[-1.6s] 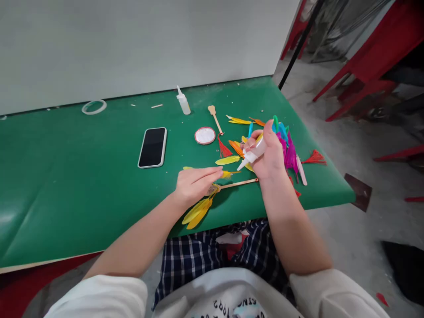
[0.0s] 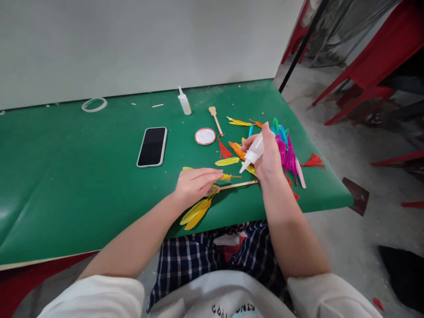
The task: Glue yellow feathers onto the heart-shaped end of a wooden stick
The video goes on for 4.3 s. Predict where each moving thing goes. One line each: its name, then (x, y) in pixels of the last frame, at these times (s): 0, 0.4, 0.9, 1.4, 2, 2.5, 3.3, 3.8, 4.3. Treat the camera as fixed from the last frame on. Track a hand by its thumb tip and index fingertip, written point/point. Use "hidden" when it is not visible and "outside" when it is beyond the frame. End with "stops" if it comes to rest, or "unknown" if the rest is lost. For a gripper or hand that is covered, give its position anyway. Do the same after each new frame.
white squeeze glue bottle: (255, 150) (253, 151) (252, 151) (252, 152) (252, 152) (258, 151) (269, 155) (273, 154) (268, 154)
right hand: (269, 124)/(247, 143) (262, 125)/(246, 144) (260, 126)/(245, 145) (259, 125)/(244, 146) (260, 126)/(245, 145) (271, 123)/(251, 143) (273, 144)/(257, 154) (271, 140)/(264, 156) (263, 144)/(256, 157)

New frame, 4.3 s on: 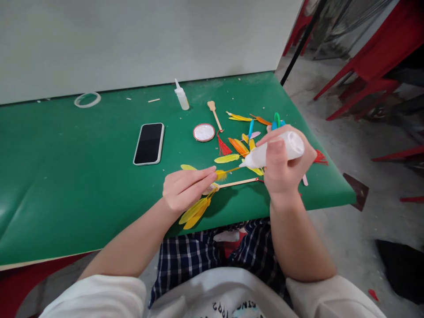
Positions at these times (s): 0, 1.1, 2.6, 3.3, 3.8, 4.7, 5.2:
white squeeze glue bottle: (272, 151) (310, 133) (284, 125) (244, 150) (237, 157) stops
yellow feather: (219, 176) hidden (208, 161) (189, 174) (193, 175) stops
right hand: (267, 140)/(259, 154) (341, 102)/(298, 129) (283, 116)/(284, 121) (236, 157)/(242, 144) (227, 165)/(234, 152) (219, 192)/(212, 184) (219, 191)/(207, 186)

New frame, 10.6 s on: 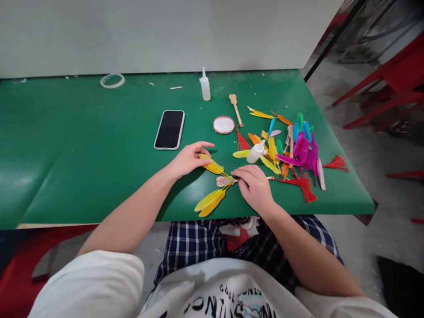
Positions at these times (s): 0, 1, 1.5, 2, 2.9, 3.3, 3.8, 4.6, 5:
left hand: (214, 162)/(215, 147) (213, 162)/(215, 148) (208, 150)/(209, 144) (207, 148)/(209, 144) (206, 149)/(208, 145) (202, 148)/(204, 146) (207, 151)/(208, 147) (214, 164)/(214, 144) (214, 164)/(215, 145)

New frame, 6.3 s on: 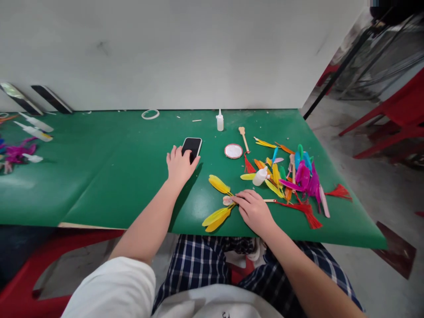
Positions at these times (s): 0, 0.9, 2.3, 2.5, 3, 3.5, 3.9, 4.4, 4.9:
yellow feather: (219, 185) (219, 185) (240, 151) (247, 143) (263, 154) (261, 154) (262, 155) (270, 158) (270, 159)
heart-tipped wooden stick with yellow feathers and red tassel: (246, 201) (246, 201) (251, 185) (248, 179) (242, 195) (242, 196) (244, 195) (238, 193) (238, 193)
left hand: (198, 158)/(191, 152) (195, 158)/(192, 154) (212, 166)/(214, 159) (238, 176)/(239, 169) (248, 174)/(249, 173) (248, 175)/(250, 175) (250, 178)/(251, 178) (249, 181)/(248, 183) (248, 181)/(246, 185)
right hand: (240, 202)/(230, 197) (241, 202)/(231, 198) (242, 185)/(242, 183) (239, 178)/(240, 175) (253, 170)/(252, 172) (249, 172)/(251, 175) stops

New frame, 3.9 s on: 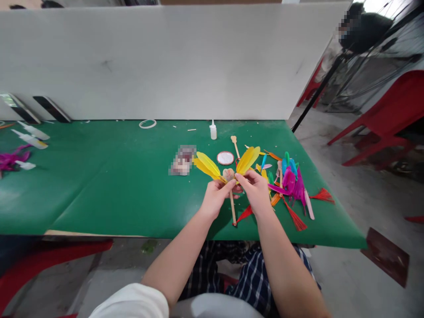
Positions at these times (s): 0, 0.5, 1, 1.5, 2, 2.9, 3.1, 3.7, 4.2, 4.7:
left hand: (237, 181)/(239, 182) (236, 183)/(236, 186) (235, 184)/(234, 188) (234, 184)/(233, 190) (234, 184)/(232, 190) (227, 180)/(230, 189) (227, 180)/(230, 188) (227, 182)/(231, 189) (230, 184)/(233, 194) (229, 184)/(233, 194)

